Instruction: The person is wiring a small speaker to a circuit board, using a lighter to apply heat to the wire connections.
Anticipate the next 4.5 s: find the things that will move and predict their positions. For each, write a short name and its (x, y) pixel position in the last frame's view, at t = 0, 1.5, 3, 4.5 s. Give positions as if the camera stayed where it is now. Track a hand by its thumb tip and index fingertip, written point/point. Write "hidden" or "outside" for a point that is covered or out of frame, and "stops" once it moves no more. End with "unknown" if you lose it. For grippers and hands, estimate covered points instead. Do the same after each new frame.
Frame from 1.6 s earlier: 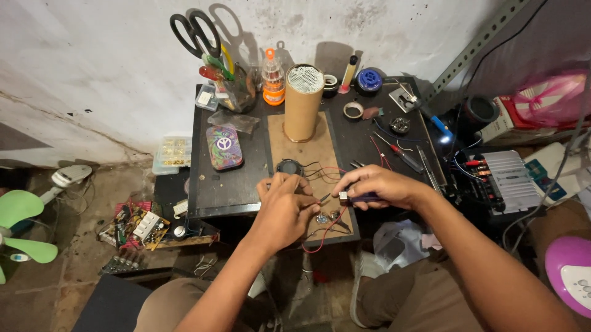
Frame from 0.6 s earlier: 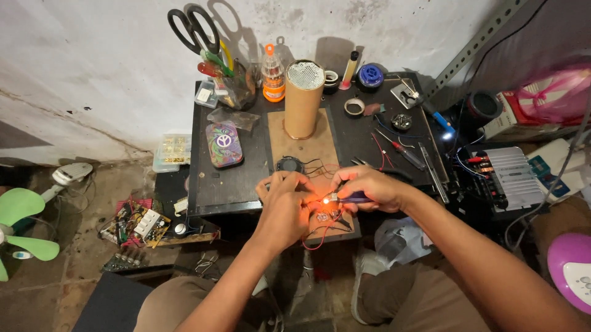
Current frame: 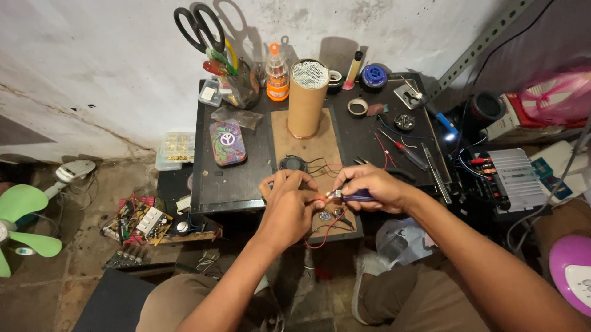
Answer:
purple lighter: (354, 195) (367, 174) (348, 183) (367, 174)
right hand: (345, 191)/(336, 189) (345, 189)/(342, 181) (326, 201)/(324, 197) (352, 185)/(354, 183)

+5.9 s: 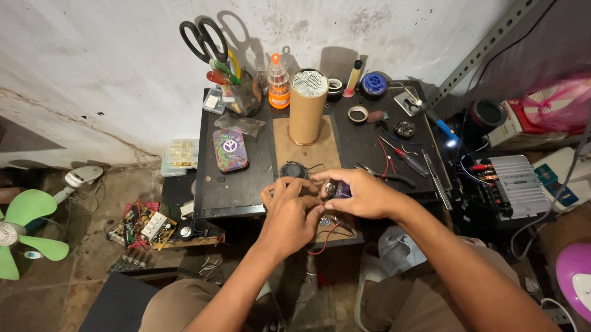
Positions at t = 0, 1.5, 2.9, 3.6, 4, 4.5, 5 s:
purple lighter: (337, 190) (358, 191) (351, 202) (350, 200) (350, 200) (353, 198) (366, 172)
right hand: (327, 205)/(310, 181) (346, 180)/(332, 182) (341, 193)/(335, 193) (342, 192)/(335, 191) (341, 192)/(335, 192) (344, 190)/(337, 188) (355, 182)/(352, 172)

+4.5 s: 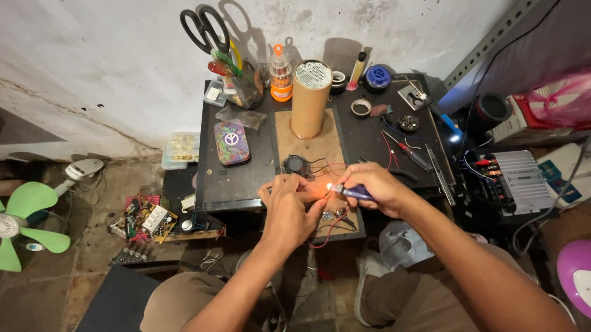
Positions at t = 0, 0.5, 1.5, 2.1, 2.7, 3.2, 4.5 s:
purple lighter: (356, 192) (369, 166) (355, 176) (352, 177) (359, 173) (352, 175) (430, 139)
right hand: (346, 184)/(339, 183) (358, 176)/(354, 166) (335, 188)/(334, 186) (333, 190)/(336, 188) (338, 188)/(329, 172) (333, 187)/(323, 164) (398, 143)/(398, 123)

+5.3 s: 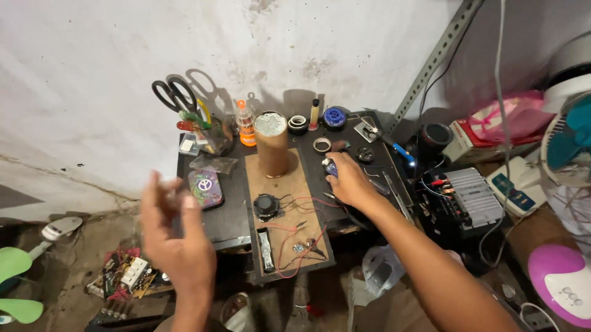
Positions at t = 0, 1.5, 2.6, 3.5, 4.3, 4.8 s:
left hand: (186, 198)/(156, 173) (283, 234)/(283, 229) (276, 232)/(274, 228) (292, 227)/(288, 225) (293, 227)/(289, 227) (295, 226)/(292, 229)
right hand: (329, 178)/(328, 155) (295, 226)/(294, 224) (325, 213)/(321, 210) (332, 237)/(334, 235) (322, 229)/(320, 228) (334, 187)/(331, 186)

